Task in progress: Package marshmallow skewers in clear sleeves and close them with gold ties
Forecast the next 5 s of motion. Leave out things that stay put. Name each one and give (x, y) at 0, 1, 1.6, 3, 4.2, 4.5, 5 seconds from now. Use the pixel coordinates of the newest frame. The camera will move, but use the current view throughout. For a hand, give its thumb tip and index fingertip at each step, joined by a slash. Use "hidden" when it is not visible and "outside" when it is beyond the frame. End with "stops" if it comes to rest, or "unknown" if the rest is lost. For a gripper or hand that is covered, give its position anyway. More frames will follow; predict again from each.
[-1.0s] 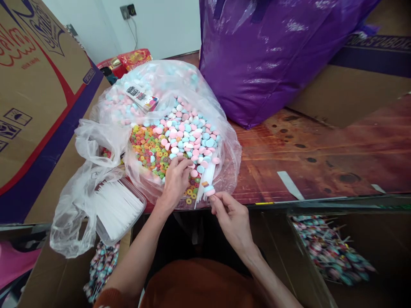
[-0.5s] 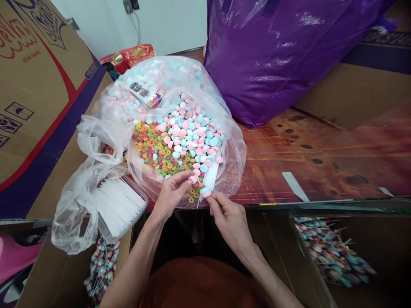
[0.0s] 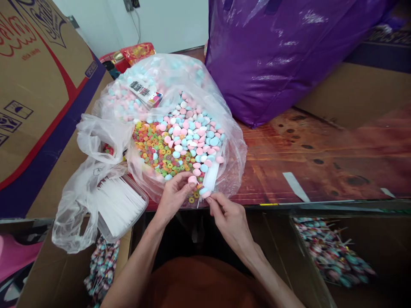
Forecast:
white skewer stick with candies: (204, 192) (197, 194) (195, 196) (209, 188) (208, 191) (201, 195) (200, 195)
pink marshmallow: (193, 181) (185, 178) (190, 184) (202, 179) (201, 182) (193, 187) (192, 187)
left hand: (198, 182)/(196, 176) (187, 177)/(187, 173) (189, 185)/(193, 180) (183, 178)/(188, 179) (187, 190)/(193, 187) (187, 181)/(182, 178) (188, 182)/(184, 180)
right hand: (210, 198)/(208, 207) (203, 201)/(200, 208) (198, 202)/(198, 214) (220, 201)/(216, 206) (220, 205)/(215, 208) (215, 208)/(210, 211) (214, 208)/(209, 211)

